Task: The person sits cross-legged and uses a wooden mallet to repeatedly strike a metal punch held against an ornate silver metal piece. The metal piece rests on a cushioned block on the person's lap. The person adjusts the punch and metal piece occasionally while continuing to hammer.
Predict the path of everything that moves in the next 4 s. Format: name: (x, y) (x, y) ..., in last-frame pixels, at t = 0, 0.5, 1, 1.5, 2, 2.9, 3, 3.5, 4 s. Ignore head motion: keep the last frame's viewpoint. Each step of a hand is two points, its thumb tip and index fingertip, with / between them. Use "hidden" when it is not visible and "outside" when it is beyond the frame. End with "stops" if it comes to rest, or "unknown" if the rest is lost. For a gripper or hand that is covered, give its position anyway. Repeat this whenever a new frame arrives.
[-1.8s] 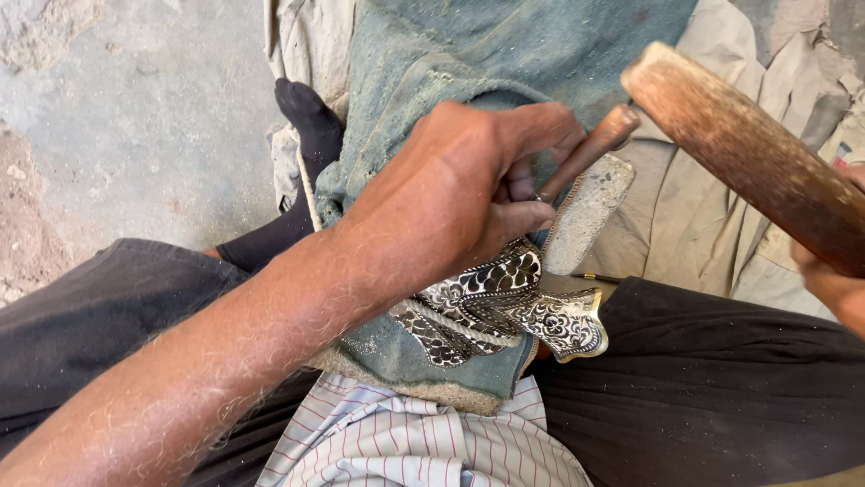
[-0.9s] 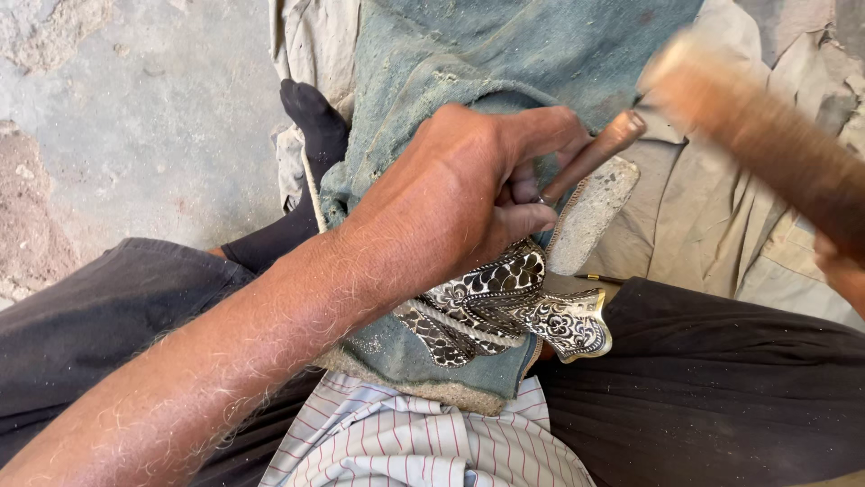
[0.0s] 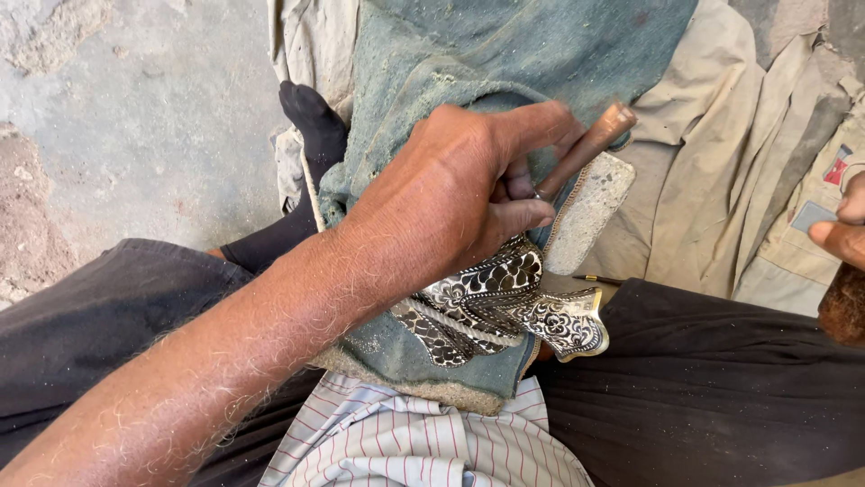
wooden mallet stick: (849, 298) (830, 278) (855, 300) (853, 298) (799, 147) (765, 134) (843, 272) (846, 299) (854, 223)
left hand: (550, 218)/(578, 146) (555, 207)/(562, 154) (549, 211)/(554, 163) (556, 214)/(577, 145) (554, 221)/(576, 151) (555, 216)/(580, 150) (562, 215)/(587, 152) (558, 217)/(586, 139) (558, 216)/(588, 134)
right hand: (789, 231)/(794, 212) (788, 231)/(795, 220) (789, 227)/(801, 223) (792, 238)/(806, 240) (791, 244)/(809, 254) (787, 194)/(807, 137) (781, 189)/(789, 134) (800, 214)/(808, 206) (804, 238)/(815, 214)

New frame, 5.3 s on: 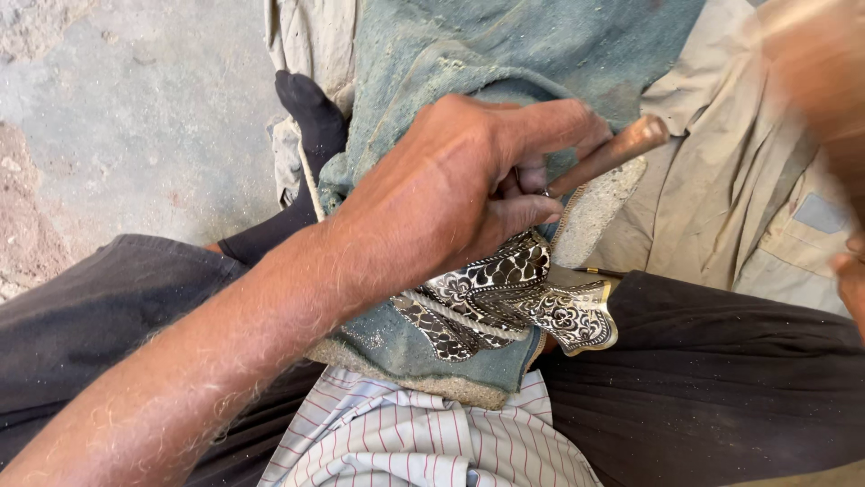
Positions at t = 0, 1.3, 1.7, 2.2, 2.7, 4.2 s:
wooden mallet stick: (827, 101) (851, 338) (790, 324) (734, 258) (740, 251) outside
metal punch with brown handle: (601, 160) (651, 199) (682, 192) (443, 419) (482, 129) (526, 141)
left hand: (576, 211)/(611, 131) (588, 214)/(665, 163) (624, 208)/(727, 168) (423, 453)/(450, 407) (479, 191)/(480, 144) (523, 207)/(523, 124)
right hand: (779, 250)/(804, 270) (733, 328)/(763, 311) (690, 353)/(718, 331) (739, 246)/(714, 243) (735, 238)/(725, 226) (821, 180)/(768, 159)

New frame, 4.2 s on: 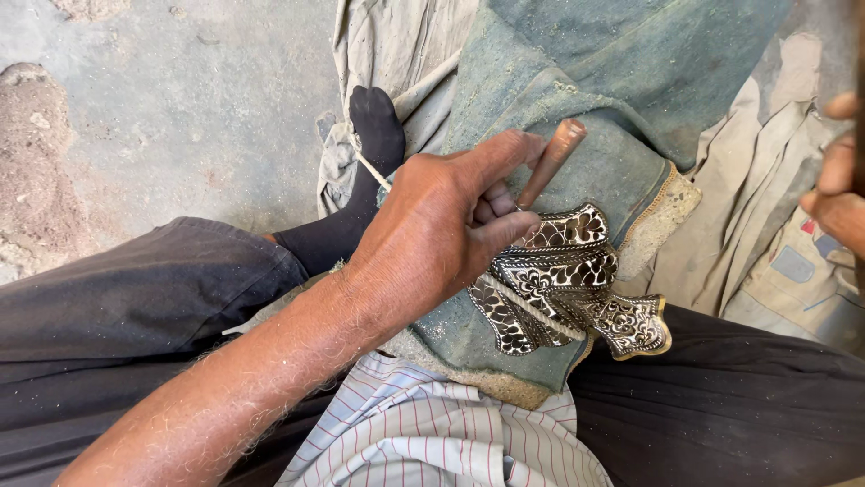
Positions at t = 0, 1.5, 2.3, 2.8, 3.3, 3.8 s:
wooden mallet stick: (860, 162) (844, 259) (838, 124) (855, 251) (850, 256) (846, 295)
metal punch with brown handle: (547, 166) (561, 174) (566, 177) (561, 168) (539, 116) (571, 170)
left hand: (536, 228)/(547, 151) (536, 228)/(561, 157) (540, 232)/(576, 161) (532, 225)/(557, 166) (530, 192)/(541, 110) (548, 232)/(566, 170)
right hand: (783, 235)/(739, 212) (772, 254)/(773, 229) (778, 241)/(776, 223) (783, 253)/(780, 238) (808, 237)/(802, 228) (770, 292)/(793, 290)

